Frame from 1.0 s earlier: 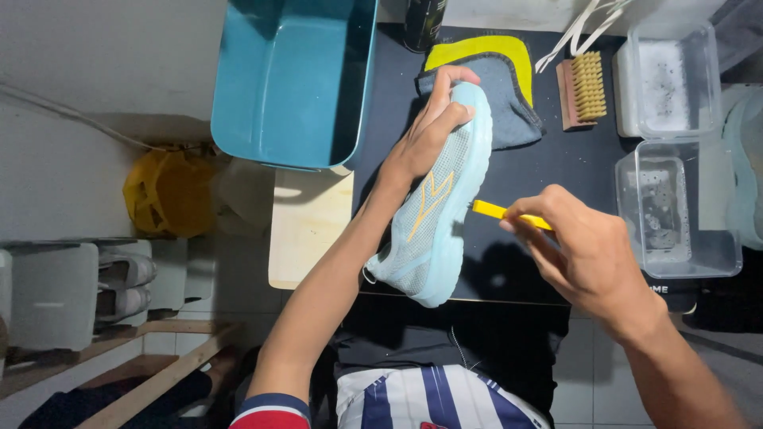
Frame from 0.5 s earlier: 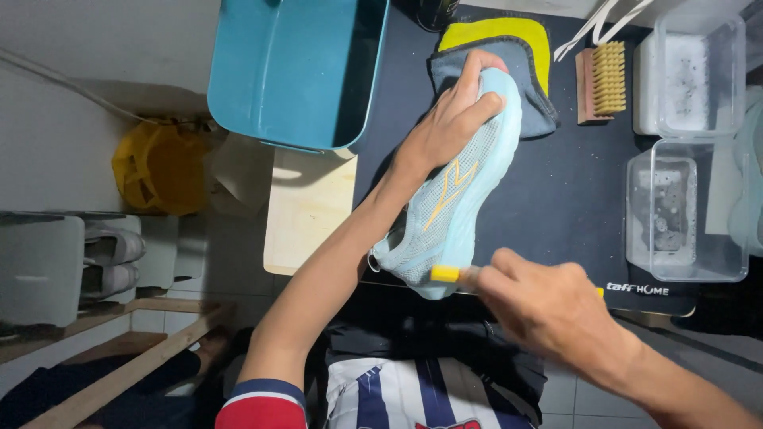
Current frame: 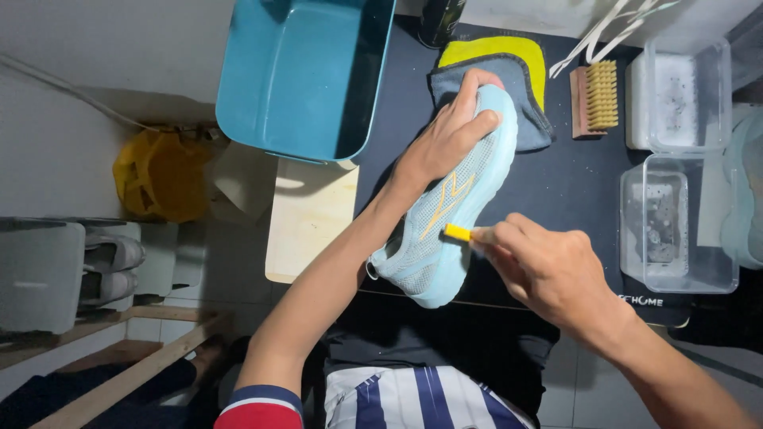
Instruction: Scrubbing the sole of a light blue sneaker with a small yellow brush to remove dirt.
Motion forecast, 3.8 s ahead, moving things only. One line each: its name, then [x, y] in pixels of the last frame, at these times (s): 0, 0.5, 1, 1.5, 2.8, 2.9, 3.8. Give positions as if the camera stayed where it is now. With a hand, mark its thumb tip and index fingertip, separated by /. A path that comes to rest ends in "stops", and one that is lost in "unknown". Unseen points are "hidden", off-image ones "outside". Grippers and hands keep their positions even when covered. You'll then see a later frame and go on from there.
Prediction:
light blue sneaker: [454, 200] [455, 200] [454, 199] [453, 201] [436, 196] stops
small yellow brush: [507, 247] [512, 271] [509, 230] [524, 269] [484, 251] [483, 261] [522, 178]
left hand: [496, 113]/[497, 97] [493, 115]/[497, 97] [496, 113]/[497, 94] [497, 114]/[496, 97] [485, 109]/[501, 86] [481, 110]/[500, 88] [470, 106]/[487, 88]
right hand: [491, 244]/[484, 239] [494, 270]/[478, 267] [495, 232]/[496, 232] [481, 269]/[495, 268] [465, 250]/[467, 253] [467, 259]/[466, 264] [512, 170]/[513, 170]

